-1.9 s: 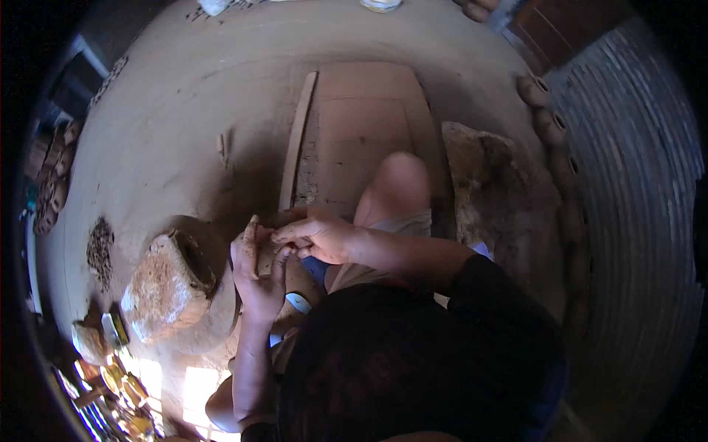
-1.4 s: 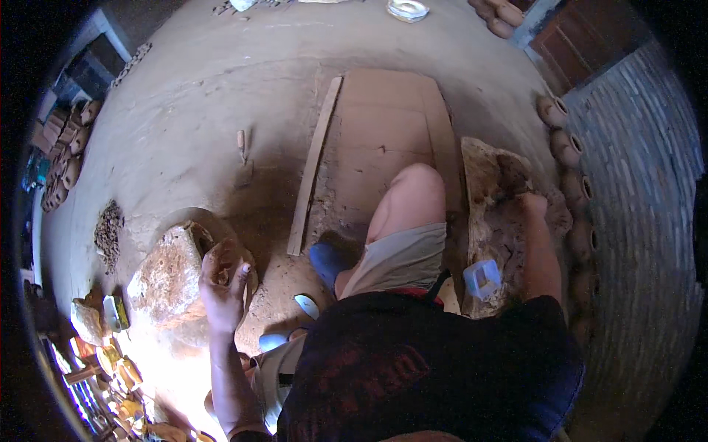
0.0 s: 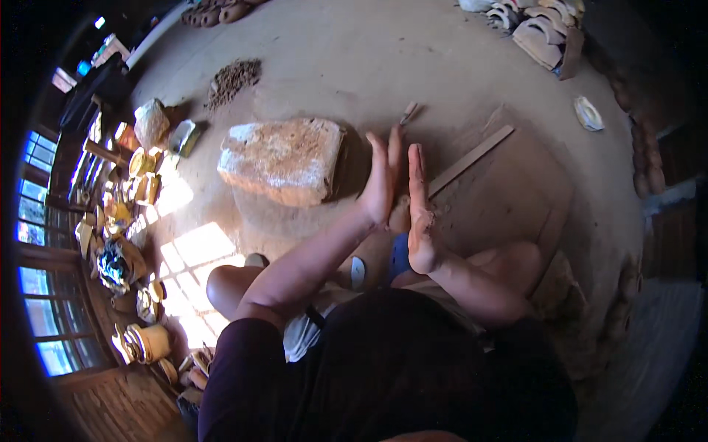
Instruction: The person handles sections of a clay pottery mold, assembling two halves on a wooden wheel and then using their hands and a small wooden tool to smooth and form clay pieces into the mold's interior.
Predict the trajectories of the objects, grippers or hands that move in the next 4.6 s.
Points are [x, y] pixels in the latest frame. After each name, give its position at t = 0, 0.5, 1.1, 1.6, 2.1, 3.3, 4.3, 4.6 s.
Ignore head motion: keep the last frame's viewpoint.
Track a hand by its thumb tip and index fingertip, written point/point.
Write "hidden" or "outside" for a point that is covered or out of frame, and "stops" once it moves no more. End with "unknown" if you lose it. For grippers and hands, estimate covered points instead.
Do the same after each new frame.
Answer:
piece of brown clay: [400, 215] [418, 222] [427, 214] [387, 184] [404, 191] [399, 197] [335, 193] [302, 181]
left hand: [379, 146]/[411, 136] [399, 194]/[405, 143] [394, 195]/[401, 141] [373, 151]/[396, 144] [380, 162]/[402, 158] [363, 181]/[392, 119] [296, 196]/[292, 141] [256, 170]/[230, 176]
right hand: [431, 195]/[426, 142] [456, 182]/[422, 151] [458, 179]/[424, 147] [484, 161]/[447, 143] [466, 169]/[427, 152] [437, 199]/[407, 127] [343, 145]/[315, 147] [289, 193]/[290, 169]

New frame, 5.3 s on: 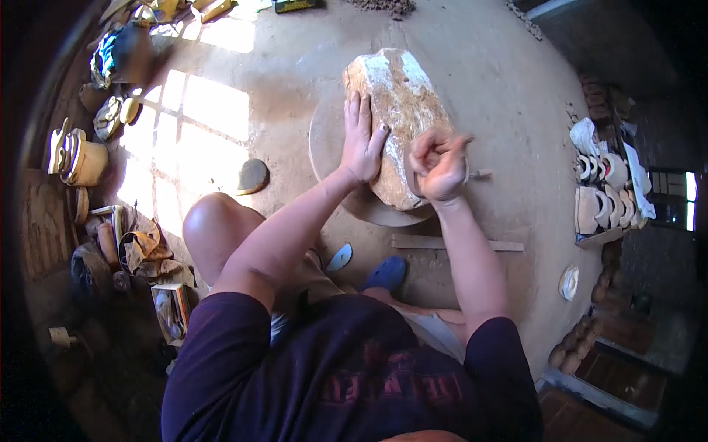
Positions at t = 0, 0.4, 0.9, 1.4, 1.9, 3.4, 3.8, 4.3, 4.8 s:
piece of brown clay: [414, 175] [412, 170] [412, 170] [408, 170] [400, 173] [410, 161] [408, 87] [392, 96] [396, 88]
right hand: [474, 140]/[427, 159] [491, 120]/[432, 135] [451, 80]/[408, 110] [462, 119]/[415, 139] [454, 134]/[404, 153] [420, 147]/[423, 138] [419, 71]/[419, 65] [349, 58]/[369, 28] [353, 56]/[377, 21]

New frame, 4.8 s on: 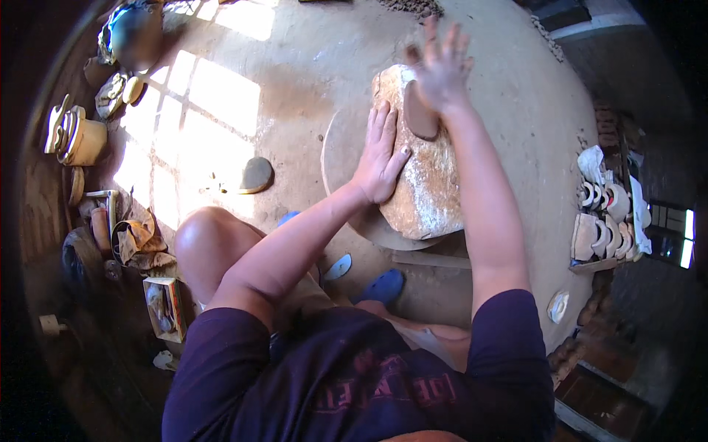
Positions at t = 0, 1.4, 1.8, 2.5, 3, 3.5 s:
plaster pottery mold: [418, 155] [423, 156] [426, 156] [473, 207] [436, 171] [427, 166]
round wooden wheel: [392, 179] [391, 180] [394, 178] [451, 236] [423, 194] [422, 190]
piece of brown clay: [420, 112] [418, 112] [423, 116] [509, 251] [460, 275] [446, 244]
left hand: [410, 153]/[391, 111] [407, 151]/[391, 112] [406, 152]/[392, 112] [515, 232]/[529, 187] [448, 203]/[467, 163] [456, 191]/[459, 140]
right hand: [379, 69]/[408, 33] [406, 88]/[422, 76] [432, 112]/[429, 98] [501, 269]/[515, 236] [468, 289]/[465, 266] [443, 246]/[455, 230]

